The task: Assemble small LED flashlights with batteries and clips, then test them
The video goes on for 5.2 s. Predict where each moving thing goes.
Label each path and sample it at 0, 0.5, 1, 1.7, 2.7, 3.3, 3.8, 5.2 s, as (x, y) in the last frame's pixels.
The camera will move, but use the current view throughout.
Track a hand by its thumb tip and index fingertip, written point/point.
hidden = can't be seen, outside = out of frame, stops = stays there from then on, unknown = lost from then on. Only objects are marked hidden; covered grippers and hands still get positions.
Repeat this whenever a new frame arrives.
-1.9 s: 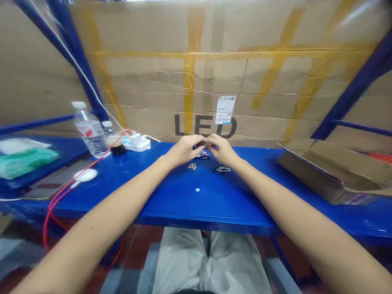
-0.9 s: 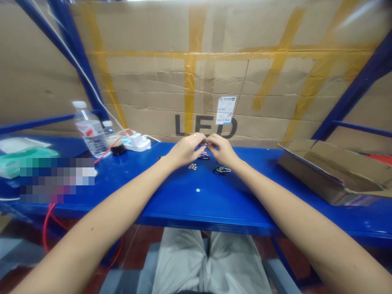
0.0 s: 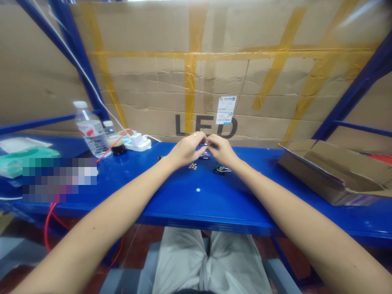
silver mini LED flashlight: (205, 145) (204, 157) (204, 161) (202, 156) (202, 158) (203, 158) (203, 157) (197, 146)
left hand: (204, 146)/(205, 143) (191, 162)/(193, 165) (187, 162)/(190, 164) (199, 154)/(203, 153) (194, 160)/(195, 162) (189, 159)/(192, 161) (188, 162)/(190, 163) (200, 146)/(198, 145)
right hand: (208, 147)/(204, 147) (203, 164)/(202, 160) (204, 166)/(200, 163) (203, 164)/(200, 161) (203, 164)/(202, 161) (203, 164)/(201, 162) (203, 164)/(203, 161) (220, 150)/(217, 148)

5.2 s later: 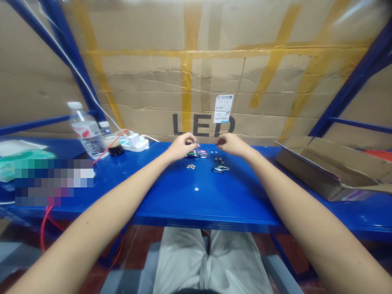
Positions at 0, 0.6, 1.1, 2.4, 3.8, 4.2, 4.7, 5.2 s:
silver mini LED flashlight: (195, 145) (199, 146) (199, 145) (202, 147) stops
left hand: (198, 145)/(196, 144) (202, 146)/(203, 144) (203, 146)/(203, 147) (204, 148)/(206, 147) (204, 148)/(205, 150) (204, 147)/(206, 149) stops
right hand: (218, 148)/(215, 147) (210, 147)/(208, 148) (205, 144)/(205, 144) (206, 149)/(210, 150) (208, 148)/(215, 149) (209, 148)/(216, 147) (206, 146)/(212, 148) (213, 150)/(211, 153)

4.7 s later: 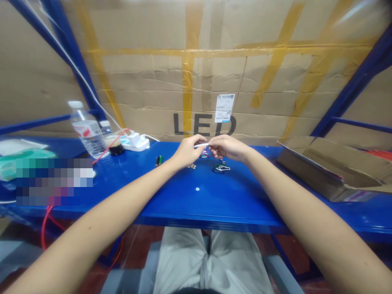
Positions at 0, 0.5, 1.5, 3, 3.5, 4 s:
blue carabiner clip: hidden hidden hidden (224, 161) (209, 150) (208, 147)
right hand: (207, 145)/(213, 148) (215, 149)/(212, 153) (206, 147)/(213, 155) (228, 165)/(230, 165) (213, 152)/(213, 156) (209, 151)/(209, 153)

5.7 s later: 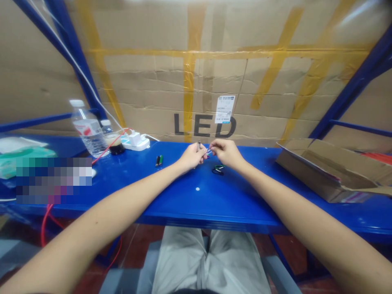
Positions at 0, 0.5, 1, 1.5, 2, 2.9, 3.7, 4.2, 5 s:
left hand: (205, 150)/(205, 154) (203, 148)/(202, 148) (204, 150)/(207, 151) (203, 149)/(206, 150) (204, 149)/(206, 149) (208, 152)/(204, 149) (196, 129)/(201, 134) (184, 123)/(202, 133) (184, 123)/(203, 132)
right hand: (213, 149)/(209, 152) (216, 150)/(210, 152) (216, 151)/(208, 151) (217, 148)/(209, 149) (218, 144)/(212, 145) (206, 154)/(206, 153) (210, 148)/(206, 146) (207, 151)/(200, 148) (207, 151)/(202, 149)

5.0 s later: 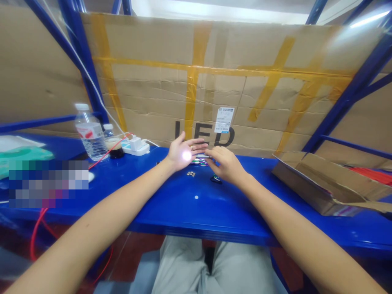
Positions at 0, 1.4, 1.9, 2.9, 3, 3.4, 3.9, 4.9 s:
silver mini LED flashlight: (203, 155) (204, 156) (204, 156) (204, 155) (205, 155) (204, 154) (204, 154) (199, 162)
left hand: (186, 130)/(204, 140) (187, 130)/(206, 141) (188, 131)/(206, 142) (187, 132)/(206, 142) (187, 132)/(206, 143) (187, 131)/(206, 142) (195, 134)/(207, 145) (198, 162)/(194, 161)
right hand: (208, 159)/(203, 157) (208, 158)/(201, 156) (209, 158)/(202, 155) (209, 157)/(200, 152) (209, 157)/(200, 153) (208, 157)/(199, 151) (208, 157)/(202, 152) (206, 167)/(202, 163)

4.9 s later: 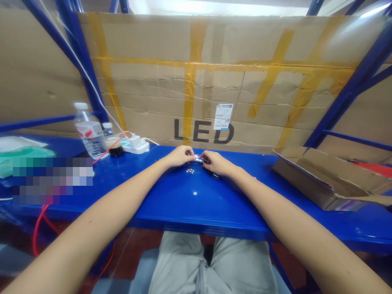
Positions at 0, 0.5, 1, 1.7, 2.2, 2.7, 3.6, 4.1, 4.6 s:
green flashlight body: hidden hidden hidden (159, 164) (166, 166) (174, 169) (203, 157) (203, 164) (203, 163)
dark flashlight body: hidden hidden hidden (156, 164) (162, 168) (170, 171) stops
left hand: (197, 159)/(194, 158) (192, 163)/(191, 165) (192, 162)/(190, 163) (169, 159)/(164, 156) (171, 166)/(168, 166) (182, 166)/(175, 166) (202, 161)/(201, 160) (186, 170)/(190, 170) (182, 169)/(184, 168)
right hand: (206, 164)/(201, 160) (203, 164)/(202, 166) (203, 164)/(203, 166) (216, 152)/(214, 155) (214, 156)/(211, 159) (213, 157)/(210, 160) (203, 163)/(204, 164) (206, 169)/(207, 168) (206, 169)/(208, 167)

